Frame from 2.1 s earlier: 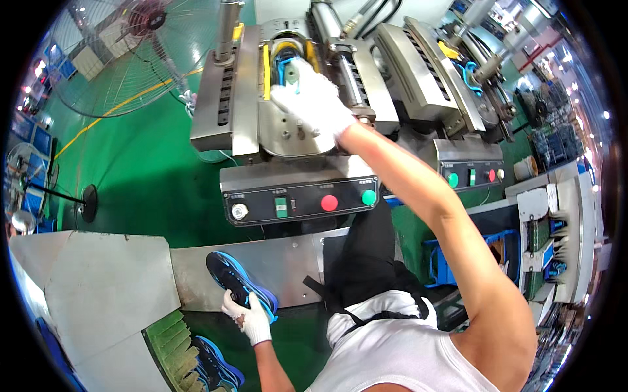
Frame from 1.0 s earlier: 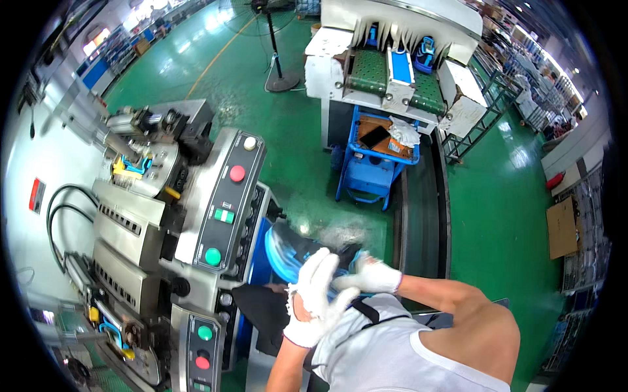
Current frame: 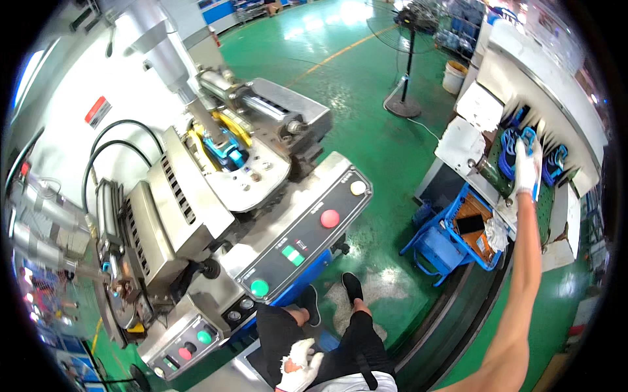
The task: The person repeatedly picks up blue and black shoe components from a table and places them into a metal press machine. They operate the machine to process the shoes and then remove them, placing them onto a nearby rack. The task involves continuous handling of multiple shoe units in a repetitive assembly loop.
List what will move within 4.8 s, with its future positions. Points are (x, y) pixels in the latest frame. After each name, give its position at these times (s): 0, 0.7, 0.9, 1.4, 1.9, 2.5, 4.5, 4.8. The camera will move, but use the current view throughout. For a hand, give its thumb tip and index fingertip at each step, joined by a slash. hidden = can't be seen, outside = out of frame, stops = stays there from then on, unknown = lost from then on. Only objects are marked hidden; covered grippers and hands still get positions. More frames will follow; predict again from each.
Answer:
black and blue sneaker: (513, 152) (513, 141) (513, 137) (513, 129) stops
black and blue sneaker: (226, 150) (226, 150) (226, 150) (226, 150) (226, 150) (226, 150) (254, 348) (257, 347)
black and blue sneaker: hidden outside outside outside outside outside (234, 169) (232, 168)
left hand: (319, 355)/(312, 342) outside outside outside outside (271, 379)/(254, 362) (258, 376)/(268, 367) (264, 373)/(271, 364)
right hand: (520, 142)/(534, 138) (245, 347)/(249, 337) (250, 345)/(254, 334) (258, 349)/(259, 339) (253, 360)/(253, 351) (291, 386)/(283, 360) (230, 170)/(243, 157) (227, 170)/(241, 152)

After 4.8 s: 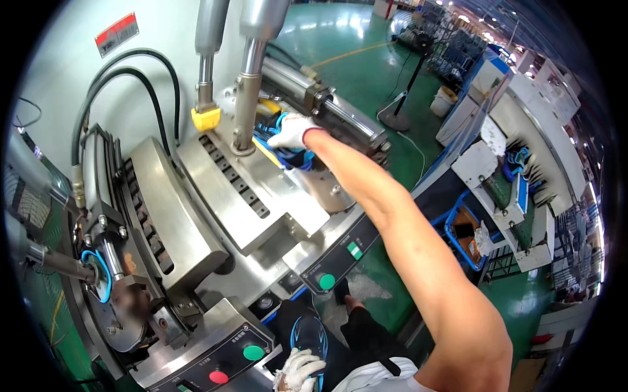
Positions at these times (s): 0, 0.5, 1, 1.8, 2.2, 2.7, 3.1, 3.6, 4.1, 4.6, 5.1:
black and blue sneaker: (96, 274) (96, 274) (96, 274) (96, 274) (96, 274) (96, 274) (96, 274) (96, 274) (96, 274) (132, 271) (109, 365)
black and blue sneaker: (308, 348) (319, 362) (394, 345) (535, 224) (537, 208) hidden hidden hidden hidden hidden hidden
black and blue sneaker: (282, 142) (291, 117) stops
black and blue sneaker: outside outside outside outside outside outside outside outside (270, 386) (339, 333) (317, 327)
left hand: (313, 376)/(323, 365) (322, 368)/(325, 355) (380, 340)/(386, 329) (415, 347)/(422, 328) (382, 352)/(378, 337) (304, 390)/(298, 386) outside outside (219, 386)/(183, 353) (130, 253)/(108, 248) (114, 375)/(89, 367)
right hand: (272, 143)/(285, 128) (296, 294)/(290, 260) (386, 371)/(400, 325) (532, 226)/(531, 230) (528, 206)/(534, 215) (370, 304)/(362, 296) (276, 358)/(270, 349) (276, 362)/(276, 356) (301, 357)/(291, 361) (363, 334)/(350, 336) (361, 343)/(351, 334)

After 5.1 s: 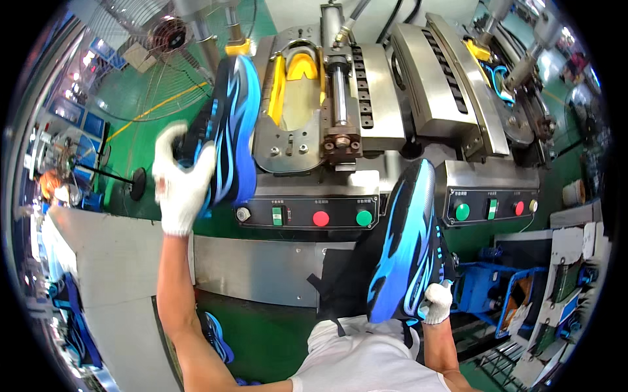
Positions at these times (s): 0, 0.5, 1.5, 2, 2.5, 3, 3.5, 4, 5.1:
black and blue sneaker: (224, 132) (238, 277) (240, 281) (266, 289) (429, 280) (571, 293) (577, 282) hidden hidden
black and blue sneaker: (407, 245) (279, 92) (262, 91) (285, 66) stops
black and blue sneaker: outside outside outside outside outside outside outside outside (272, 353)
left hand: (211, 147)/(186, 126) (246, 292)/(231, 284) (252, 291)/(232, 283) (258, 279)/(254, 276) (426, 319)/(442, 304) (427, 308)/(447, 293) (404, 301)/(415, 285) (248, 316)/(242, 312) (262, 363)/(257, 364)
right hand: (423, 285)/(422, 273) (298, 82)/(302, 78) (265, 118)/(286, 89) (341, 255)/(350, 217) (403, 316)/(421, 292) (567, 295)/(559, 304) (587, 276)/(585, 278) (448, 263)/(447, 254) (380, 266)/(376, 251)

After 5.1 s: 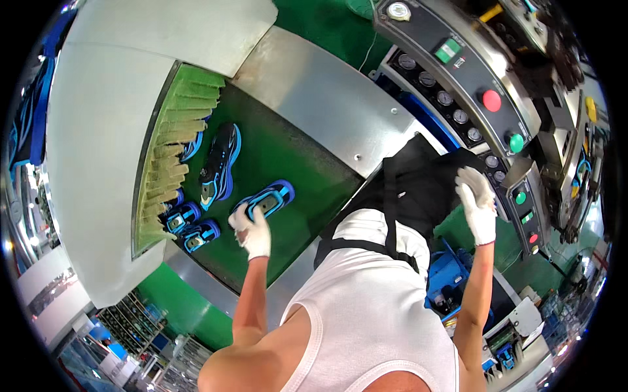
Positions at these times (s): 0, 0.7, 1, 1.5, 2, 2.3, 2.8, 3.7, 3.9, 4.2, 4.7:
black and blue sneaker: (583, 176) (583, 176) (583, 176) (570, 157) (595, 231) (485, 213) (454, 191) (459, 195) (463, 201) (477, 232) (469, 362)
black and blue sneaker: (265, 201) (545, 258) (507, 276) (494, 263) (514, 272) (575, 247) (574, 165) (597, 181) stops
left hand: (249, 209)/(241, 206) (500, 232)/(529, 223) (577, 189)/(588, 170) (584, 145)/(587, 141) (598, 209)/(600, 214) (478, 210)/(491, 223) (442, 201)/(457, 210) (444, 203)/(456, 214) (451, 205)/(460, 215) (478, 234)/(488, 240) (449, 367)/(457, 382)
right hand: (462, 187)/(465, 171) (474, 228)/(489, 209) (471, 276)/(474, 265) (464, 274)/(458, 273) (487, 279)/(491, 278) (558, 248)/(553, 245) (577, 147)/(579, 150) (532, 177)/(552, 173) (500, 175)/(526, 171) (457, 251)/(484, 250) (452, 353)/(457, 350)

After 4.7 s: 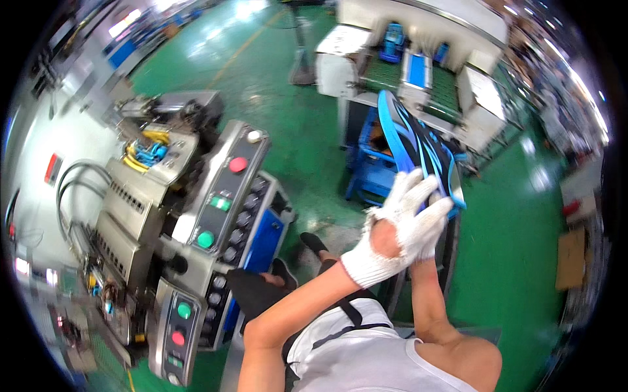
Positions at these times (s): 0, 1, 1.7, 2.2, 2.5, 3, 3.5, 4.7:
black and blue sneaker: (101, 296) (101, 296) (101, 296) (101, 296) (101, 296) (126, 296) (153, 377) outside
black and blue sneaker: hidden outside outside (230, 384) (191, 328) (251, 277) (199, 289) (113, 323)
left hand: (426, 227)/(442, 202) (265, 342)/(260, 340) outside (253, 379)/(229, 366) (145, 313)/(123, 306) (117, 284)/(105, 286) (171, 391)/outside outside
right hand: (421, 196)/(418, 178) (408, 139)/(413, 129) (284, 248)/(278, 235) (236, 339)/(242, 354) (232, 307)/(218, 306) (289, 271)/(266, 266) (241, 291)/(228, 280) (119, 311)/(113, 291)

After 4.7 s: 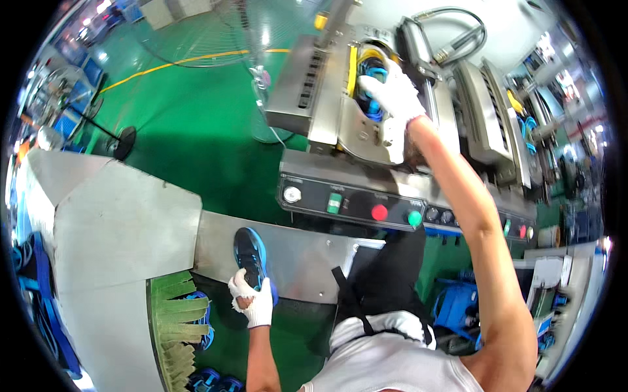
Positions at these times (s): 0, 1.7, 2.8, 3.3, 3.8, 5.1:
black and blue sneaker: (252, 263) (548, 306) hidden hidden hidden hidden
black and blue sneaker: (528, 133) (528, 133) (528, 133) (528, 133) (528, 133) (497, 140)
black and blue sneaker: (373, 88) (476, 101) hidden hidden hidden hidden
black and blue sneaker: outside outside outside outside (273, 346) (478, 280)
left hand: (265, 283)/(243, 273) (424, 312)/(437, 296) (202, 369)/(193, 372) outside (262, 352)/(255, 352) (503, 119)/(499, 107)
right hand: (362, 86)/(377, 73) (553, 302)/(551, 306) (392, 240)/(386, 234) (393, 237)/(388, 231) (388, 246)/(383, 237) (456, 310)/(453, 316)

